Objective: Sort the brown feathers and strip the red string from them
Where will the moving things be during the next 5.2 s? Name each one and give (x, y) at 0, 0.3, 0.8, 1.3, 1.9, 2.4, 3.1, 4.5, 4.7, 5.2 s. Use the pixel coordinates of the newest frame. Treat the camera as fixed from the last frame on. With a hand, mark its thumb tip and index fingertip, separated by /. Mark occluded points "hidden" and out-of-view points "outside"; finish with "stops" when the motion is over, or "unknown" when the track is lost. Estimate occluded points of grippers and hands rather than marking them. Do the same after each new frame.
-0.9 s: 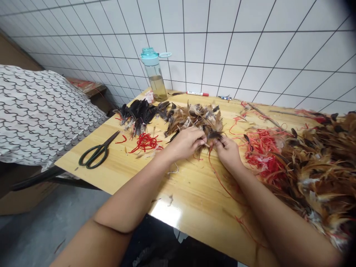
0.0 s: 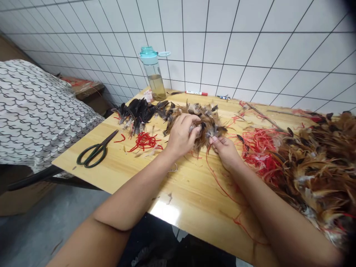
bunch of brown feathers with a dark tip: (210, 131) (212, 134) (211, 138) (208, 140) (209, 134) (212, 134) (208, 132) (209, 131) (214, 128) (213, 128)
left hand: (198, 128)/(200, 121) (207, 137)/(207, 144) (212, 142)/(206, 146) (211, 141)/(203, 149) (210, 139)/(207, 139) (189, 138)/(190, 140) (189, 140)/(188, 141) (193, 140)/(190, 140) (187, 137)/(190, 136) (182, 135)/(182, 139)
right hand: (210, 135)/(210, 144) (208, 137)/(207, 146) (205, 144)/(208, 152) (204, 145)/(202, 152) (204, 142)/(207, 150) (208, 140)/(210, 146) (205, 142)/(207, 152) (207, 142)/(214, 152) (210, 137)/(218, 147) (213, 134)/(216, 145)

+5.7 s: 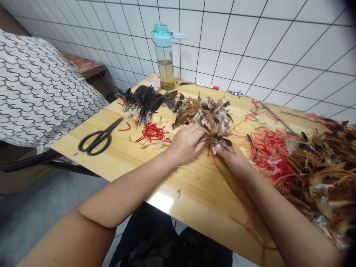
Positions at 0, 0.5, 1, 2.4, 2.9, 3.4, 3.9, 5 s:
bunch of brown feathers with a dark tip: (217, 137) (222, 130) (218, 140) (211, 140) (218, 143) (203, 145) (221, 133) (216, 147)
left hand: (204, 139)/(204, 140) (207, 138)/(204, 143) (215, 148)/(210, 151) (208, 139)/(208, 140) (217, 150)/(212, 153) (210, 138)/(206, 143) (216, 145)/(212, 148) (212, 144)/(217, 145)
right hand: (214, 145)/(215, 154) (221, 135)/(219, 144) (221, 144)/(218, 148) (215, 144)/(214, 154) (218, 147)/(215, 150) (209, 149)/(210, 158) (217, 139)/(221, 149) (209, 149)/(217, 152)

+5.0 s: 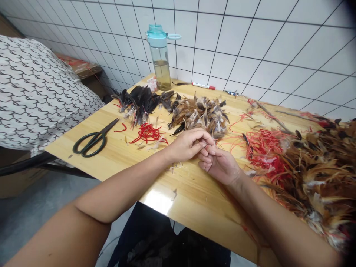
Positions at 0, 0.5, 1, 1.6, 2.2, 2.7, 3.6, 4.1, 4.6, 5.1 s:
left hand: (207, 143)/(212, 144) (206, 145)/(212, 148) (206, 146)/(208, 152) (205, 144)/(206, 142) (212, 141)/(211, 142) (212, 145)/(210, 144) (204, 142)/(212, 140) (206, 141)/(209, 142) (207, 140)/(206, 139) (205, 142)/(207, 143)
right hand: (205, 148)/(212, 152) (205, 145)/(213, 157) (211, 138)/(210, 159) (207, 141)/(207, 154) (211, 137)/(210, 153) (210, 137)/(210, 153) (207, 139)/(208, 153) (206, 142)/(202, 154) (202, 143)/(198, 155) (207, 144)/(206, 143)

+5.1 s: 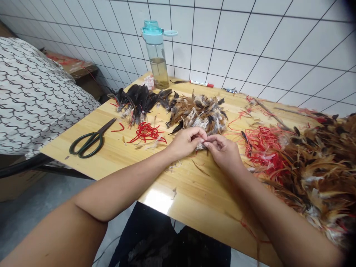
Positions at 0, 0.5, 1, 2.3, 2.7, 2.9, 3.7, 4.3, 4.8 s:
bunch of brown feathers with a dark tip: (204, 145) (205, 146) (206, 146) (207, 149) (209, 143) (211, 142) (209, 145) (209, 142) (209, 137)
left hand: (203, 140)/(206, 141) (204, 142)/(206, 142) (205, 143)/(205, 142) (204, 143)/(203, 143) (201, 138)/(199, 138) (205, 139)/(200, 138) (207, 137)/(200, 137) (207, 140)/(200, 140) (210, 137)/(201, 141)
right hand: (206, 142)/(205, 141) (208, 142)/(204, 143) (210, 143)/(206, 145) (211, 144)/(206, 148) (216, 145)/(212, 147) (219, 144)/(215, 147) (209, 145)/(210, 154) (217, 145)/(212, 147) (211, 141)/(214, 147)

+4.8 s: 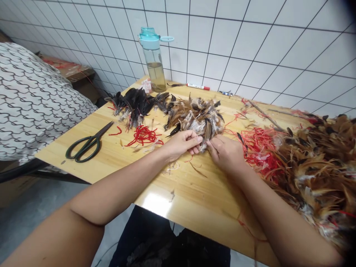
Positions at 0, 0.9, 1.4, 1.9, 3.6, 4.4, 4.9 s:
bunch of brown feathers with a dark tip: (206, 139) (209, 138) (206, 137) (201, 133) (311, 184) (316, 196) hidden
left hand: (206, 139)/(198, 143) (205, 145)/(199, 138) (206, 145)/(203, 140) (202, 139)/(197, 136) (305, 188)/(299, 189) (292, 194)/(291, 197) (274, 167)/(287, 166)
right hand: (208, 143)/(211, 149) (202, 148)/(203, 149) (201, 150)/(206, 153) (206, 143)/(205, 138) unknown

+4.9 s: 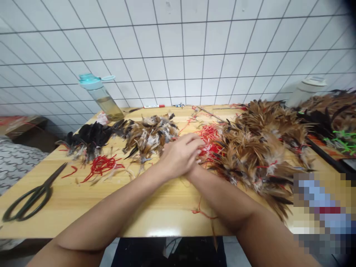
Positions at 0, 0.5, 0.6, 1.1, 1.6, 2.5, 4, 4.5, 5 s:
small tuft of brown and white feathers: hidden hidden hidden hidden hidden (148, 141) (153, 142) (153, 140) (156, 141)
left hand: (198, 151)/(206, 146) (154, 146)/(157, 143) (158, 150)/(161, 145) (159, 149)/(162, 144) (159, 151)/(162, 150) (147, 144)/(147, 144) (157, 146)/(159, 147) (152, 142)/(151, 147) (153, 142)/(156, 141)
right hand: (170, 146)/(166, 146) (165, 137)/(165, 140) (163, 138)/(164, 140) (163, 137)/(159, 139) (167, 133)/(151, 141) (163, 152)/(161, 152) (154, 145)/(162, 156) (154, 145)/(156, 154) (155, 145)/(159, 150)

